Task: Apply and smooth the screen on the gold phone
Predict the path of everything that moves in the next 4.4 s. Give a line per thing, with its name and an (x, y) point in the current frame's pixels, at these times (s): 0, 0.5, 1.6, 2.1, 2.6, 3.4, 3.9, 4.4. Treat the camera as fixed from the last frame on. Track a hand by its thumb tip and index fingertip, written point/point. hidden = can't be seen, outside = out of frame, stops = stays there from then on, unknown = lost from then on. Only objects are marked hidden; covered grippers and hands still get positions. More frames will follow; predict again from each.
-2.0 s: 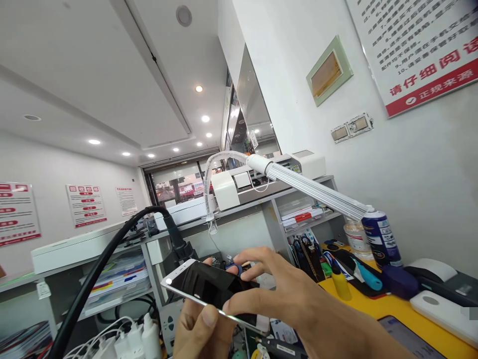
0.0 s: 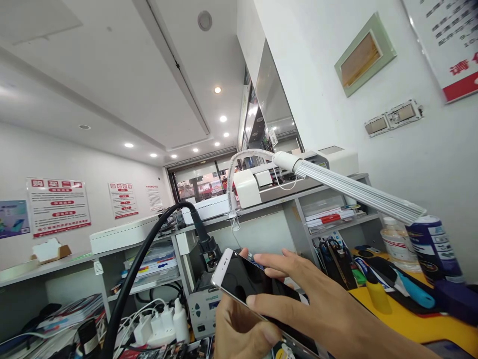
gold phone with white-bordered screen: (258, 292) (261, 292) (265, 293) (266, 295) (271, 307) (270, 319) (260, 301) (264, 307)
left hand: (271, 327)/(247, 251) (282, 328)/(254, 255) (297, 338)/(264, 267) (293, 339)/(257, 264) (300, 347)/(255, 268) (289, 330)/(242, 270) (252, 298)/(251, 286) (243, 293)/(237, 280)
right hand: (294, 350)/(253, 307) (289, 328)/(250, 301) (274, 343)/(240, 305) (283, 322)/(245, 303) (291, 340)/(255, 289) outside/(250, 294) unknown

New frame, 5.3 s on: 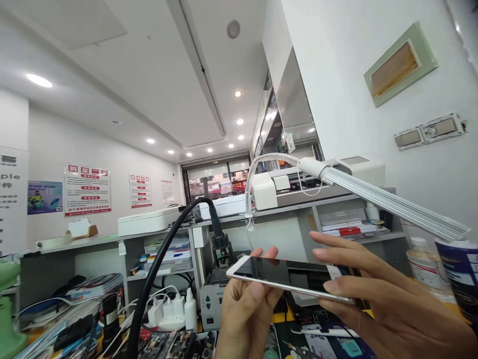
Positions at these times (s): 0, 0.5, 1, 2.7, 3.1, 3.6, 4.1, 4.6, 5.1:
gold phone with white-bordered screen: (284, 276) (265, 273) (263, 275) (267, 278) (276, 273) (271, 277) (266, 273) (263, 270) (261, 269)
left hand: (257, 280)/(260, 250) (260, 284)/(243, 252) (270, 288)/(245, 256) (278, 288)/(242, 263) (264, 270)/(265, 261) (249, 270)/(283, 262) (245, 271)/(267, 260) (247, 271)/(270, 252) (245, 267)/(265, 253)
right hand: (330, 295)/(329, 296) (319, 286)/(311, 284) (321, 290)/(302, 292) (305, 297)/(291, 300) (315, 287)/(300, 290) (320, 290)/(303, 294) (304, 286)/(297, 285) (302, 288)/(297, 277) (309, 299)/(306, 261)

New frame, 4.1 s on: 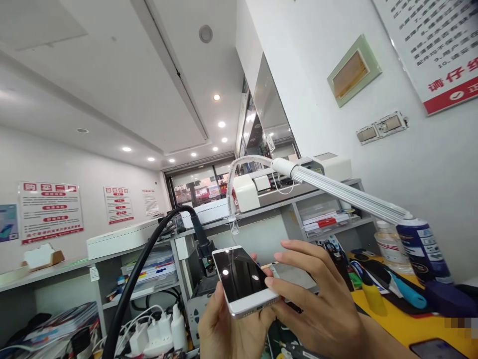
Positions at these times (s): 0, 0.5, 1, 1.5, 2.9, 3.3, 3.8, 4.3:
left hand: (223, 279)/(243, 266) (224, 280)/(245, 257) (223, 275)/(240, 258) (225, 280)/(229, 259) (226, 289)/(231, 269) (228, 293)/(246, 263) unknown
right hand: (279, 286)/(271, 286) (277, 288)/(270, 279) (282, 299)/(274, 262) (284, 294)/(258, 279) (276, 305)/(250, 283) (278, 303)/(262, 293) (281, 299)/(260, 285) (274, 297)/(259, 291)

